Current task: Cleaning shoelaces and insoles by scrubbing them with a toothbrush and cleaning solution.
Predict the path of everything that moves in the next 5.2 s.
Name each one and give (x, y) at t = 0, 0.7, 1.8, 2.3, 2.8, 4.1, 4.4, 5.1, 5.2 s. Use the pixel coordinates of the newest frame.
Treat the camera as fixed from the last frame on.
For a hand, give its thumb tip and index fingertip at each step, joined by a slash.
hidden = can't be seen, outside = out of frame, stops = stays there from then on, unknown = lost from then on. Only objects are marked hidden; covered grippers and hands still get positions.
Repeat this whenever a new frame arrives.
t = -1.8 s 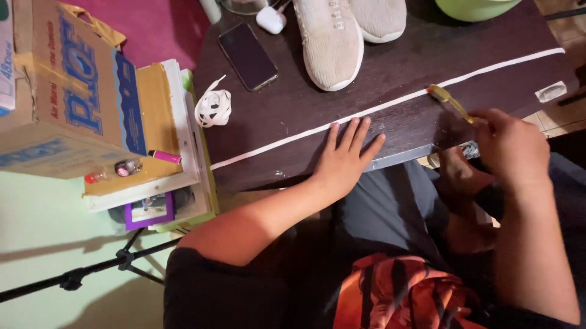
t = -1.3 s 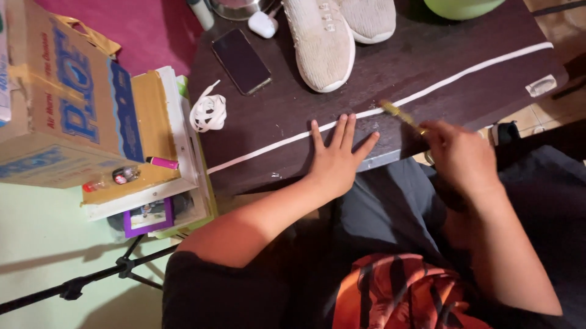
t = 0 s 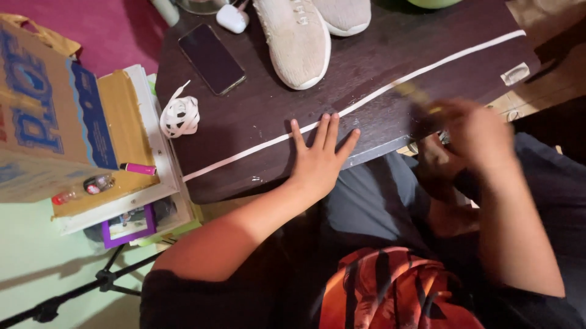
white shoelace: (353, 108) (352, 113) (491, 219) (486, 251) (487, 323) (495, 316) outside (427, 203) (349, 164)
yellow toothbrush: (421, 99) (386, 78) (399, 76) stops
left hand: (331, 162)/(357, 130) (353, 169)/(354, 129) (237, 285)/(228, 293) (85, 320)/outside outside (410, 308)/(388, 297) outside (399, 289)/(480, 274) (319, 158)/(382, 162)
right hand: (452, 117)/(434, 109) (410, 84)/(404, 73) unknown

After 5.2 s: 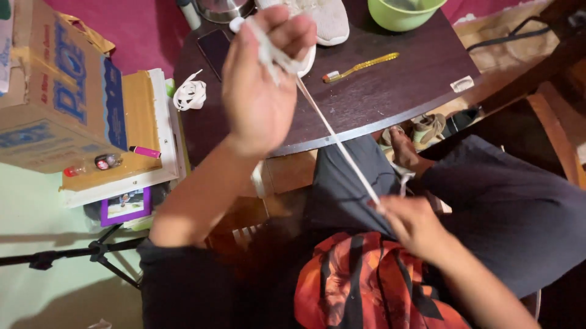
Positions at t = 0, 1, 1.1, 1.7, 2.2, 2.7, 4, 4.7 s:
white shoelace: (307, 96) (337, 174) (308, 119) (349, 180) (346, 176) (344, 184) (335, 154) (314, 146)
left hand: (272, 47)/(305, 48) (266, 130)/(348, 181) (255, 108)/(332, 102) (343, 175)/(350, 187) (343, 174)/(347, 194) (361, 206)/(344, 200) (336, 139)/(347, 132) (310, 145)/(320, 131)
right hand: (389, 209)/(393, 216) (398, 200)/(390, 204) (367, 234)/(360, 237) (374, 189)/(370, 187) (375, 172)/(372, 173) (357, 182)/(365, 184) (339, 153)/(349, 158) (316, 146)/(310, 124)

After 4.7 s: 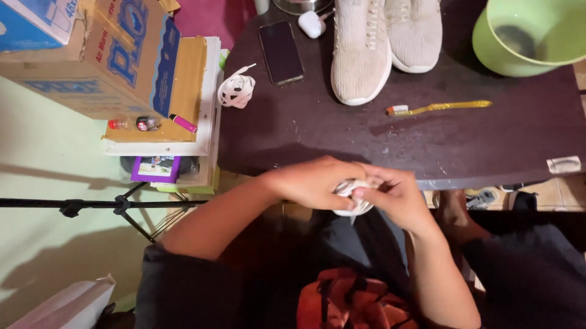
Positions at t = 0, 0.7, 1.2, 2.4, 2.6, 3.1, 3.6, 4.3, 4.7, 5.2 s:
white shoelace: (353, 198) (248, 102) hidden (246, 107) stops
beige knit sneaker: (361, 50) (361, 50) (361, 50) (423, 190) (434, 237) (423, 270) (406, 59) (359, 46) stops
white insole: hidden hidden hidden hidden hidden (387, 184) (394, 178) (401, 188) (413, 212) (388, 163)
left hand: (349, 201)/(365, 185) (241, 87)/(253, 75) (262, 72)/(246, 42) (390, 141)/(394, 123) (412, 197)/(410, 169) (346, 144)/(339, 131) (331, 246)/(332, 249) (357, 252)/(349, 257) (372, 207)/(390, 225) (360, 166)/(347, 171)
right hand: (356, 193)/(356, 166) (326, 120)/(328, 93) (452, 112)/(461, 85) (445, 236)/(461, 218) (449, 284)/(465, 273) (445, 294)/(461, 281) (436, 150)/(453, 123) (431, 79)/(421, 61) (474, 209)/(484, 186) (425, 150)/(416, 130)

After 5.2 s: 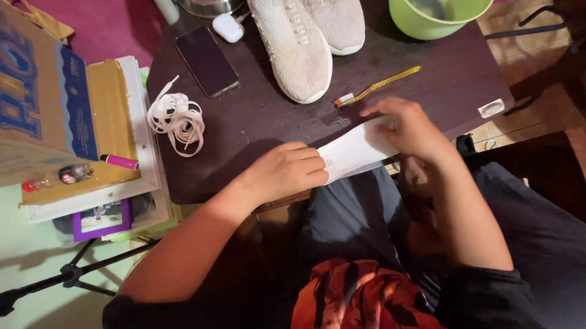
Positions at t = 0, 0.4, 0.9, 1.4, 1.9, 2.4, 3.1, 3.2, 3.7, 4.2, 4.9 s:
yellow toothbrush: (378, 85) (378, 85) (378, 85) (378, 85) (378, 85) (378, 85) (378, 85) (378, 85) (378, 85) (377, 80) outside
white insole: (348, 154) (342, 132) (335, 136) (338, 136) (336, 134) (339, 136) (338, 137) (339, 138) (350, 139) (355, 132) (355, 132)
left hand: (323, 166)/(312, 174) (327, 168)/(311, 162) (305, 160)/(300, 150) (309, 145)/(298, 136) (307, 141)/(303, 139) (305, 143)/(304, 144) (304, 146)/(302, 147) (306, 143)/(304, 142) (322, 189)/(326, 146) (323, 187)/(329, 150) (309, 201)/(315, 157)
right hand: (377, 131)/(365, 114) (380, 119)/(377, 115) (375, 123)/(370, 120) (374, 123)/(369, 119) (373, 123)/(369, 121) (372, 123)/(368, 120) (373, 123)/(371, 120) (373, 122)/(371, 120) (398, 125)/(387, 126) (394, 86)/(398, 78) outside

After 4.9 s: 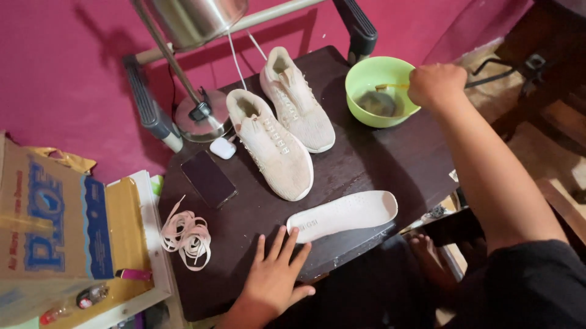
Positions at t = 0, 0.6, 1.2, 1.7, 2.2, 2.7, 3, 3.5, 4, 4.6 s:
yellow toothbrush: (401, 87) (468, 55) (414, 83) (383, 239) (375, 246) (362, 255) (374, 255) (353, 262) (387, 247) (373, 262)
white insole: (342, 215) (342, 215) (342, 215) (342, 217) (342, 214) (338, 218) (335, 222) (328, 228) stops
left hand: (312, 291)/(310, 246) (315, 273)/(314, 235) (317, 274)/(316, 235) (319, 280)/(320, 246) (336, 273)/(336, 244) (333, 274)/(338, 242) (339, 288)/(335, 249) (322, 284)/(329, 245) (316, 279)/(334, 247) (310, 276)/(335, 249)
right hand: (422, 84)/(421, 83) (496, 65)/(496, 67) (438, 82)/(423, 81) (424, 276)/(402, 243) (391, 280)/(382, 254) (379, 280)/(367, 259) (384, 282)/(375, 260) (378, 290)/(367, 267) (400, 273)/(389, 253) (388, 283)/(378, 265)

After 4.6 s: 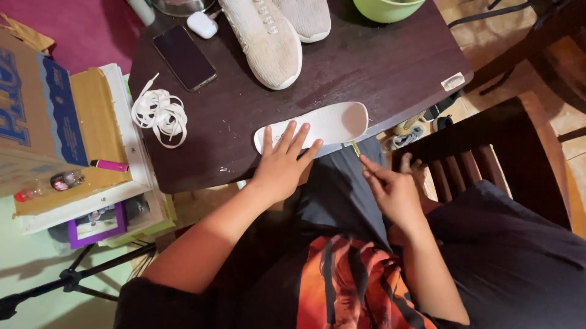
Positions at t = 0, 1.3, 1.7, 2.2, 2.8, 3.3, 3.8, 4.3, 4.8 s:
yellow toothbrush: (357, 151) (364, 141) (363, 138) (339, 154) (343, 150) (379, 127) (342, 143) (368, 132) (335, 154)
white insole: (312, 128) (317, 125) (320, 119) (324, 119) (323, 122) stops
left hand: (293, 167)/(321, 142) (306, 169)/(313, 138) (311, 166)/(319, 135) (311, 170)/(319, 139) (309, 178)/(321, 137) (307, 179)/(320, 138) (307, 172)/(322, 140) stops
right hand: (368, 174)/(361, 156) (373, 174)/(369, 152) (367, 164)/(363, 151) (358, 171)/(350, 153) (360, 167)/(354, 152) (380, 157)/(376, 138) (360, 166)/(353, 148) (373, 164)/(366, 145) (349, 181)/(340, 165)

